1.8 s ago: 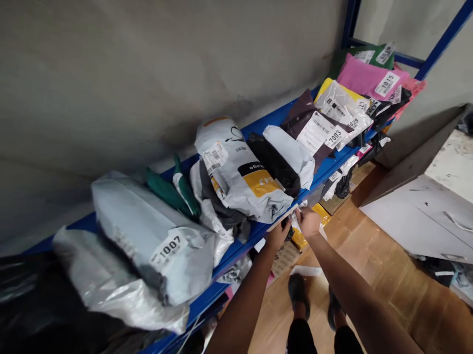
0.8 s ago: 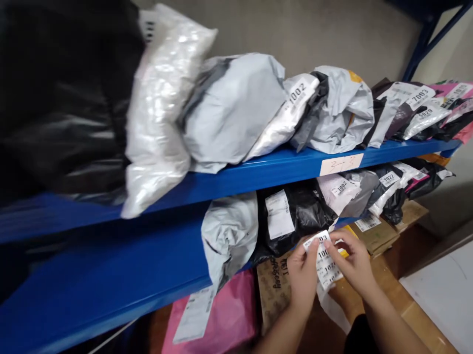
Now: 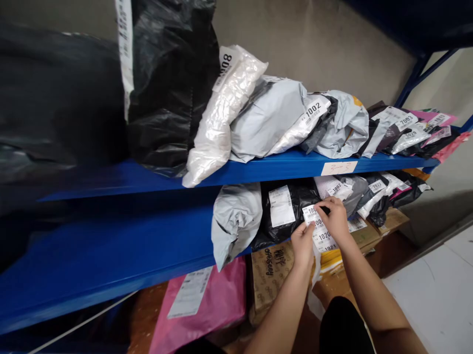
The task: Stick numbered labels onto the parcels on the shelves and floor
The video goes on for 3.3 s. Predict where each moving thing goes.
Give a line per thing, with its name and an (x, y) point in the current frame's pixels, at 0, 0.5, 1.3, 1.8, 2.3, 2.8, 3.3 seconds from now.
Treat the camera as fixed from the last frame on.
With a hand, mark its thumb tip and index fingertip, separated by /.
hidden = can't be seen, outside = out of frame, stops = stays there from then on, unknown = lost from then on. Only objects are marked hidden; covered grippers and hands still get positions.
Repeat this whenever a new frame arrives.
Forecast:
strip of numbered labels on backing paper: (321, 235) (317, 268) (256, 257) (262, 258) (260, 259) (261, 259) (259, 276)
white label numbered 1004: (318, 223) (316, 236) (251, 225) stops
white label numbered 1020: (323, 238) (317, 256) (253, 241) (257, 240) (256, 239) (256, 239) (257, 248)
white label numbered 1021: (329, 249) (317, 276) (255, 262) (262, 258) (260, 259) (261, 258) (259, 269)
left hand: (318, 222)/(317, 220) (317, 242)/(313, 250) (244, 225)/(249, 237) (251, 227)/(256, 231) (255, 236)/(259, 230) (258, 237)/(262, 235) (268, 264)/(269, 260)
right hand: (316, 206)/(314, 207) (318, 207)/(316, 200) (249, 219)/(256, 219) (250, 220)/(255, 222) (252, 217)/(257, 220) stops

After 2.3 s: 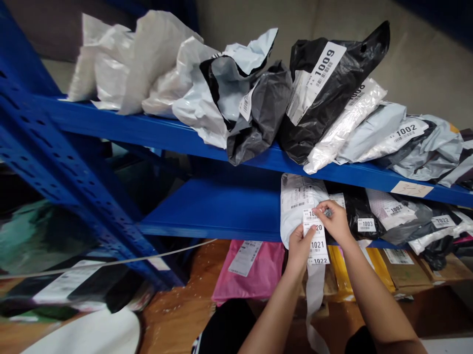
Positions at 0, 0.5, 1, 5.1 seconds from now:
strip of numbered labels on backing paper: (316, 246) (317, 246) (317, 259) hidden
left hand: (319, 224)/(317, 221) (319, 226)/(318, 227) (328, 252)/(326, 250) unknown

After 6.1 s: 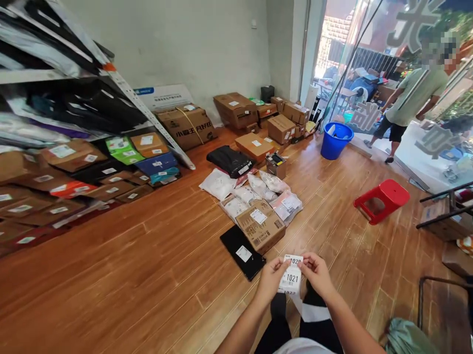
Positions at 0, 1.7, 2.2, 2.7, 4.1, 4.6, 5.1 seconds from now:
strip of numbered labels on backing paper: (291, 279) (296, 227) (290, 232) (284, 236) (277, 231) (285, 233) (285, 233)
white label numbered 1020: (293, 261) (290, 200) hidden hidden hidden hidden hidden
white label numbered 1021: (291, 279) hidden hidden hidden (272, 228) (268, 212) (268, 226)
left hand: (295, 252)/(289, 263) (296, 227)/(295, 228) unknown
right hand: (297, 264)/(297, 262) (292, 197)/(293, 198) (292, 197)/(291, 197) unknown

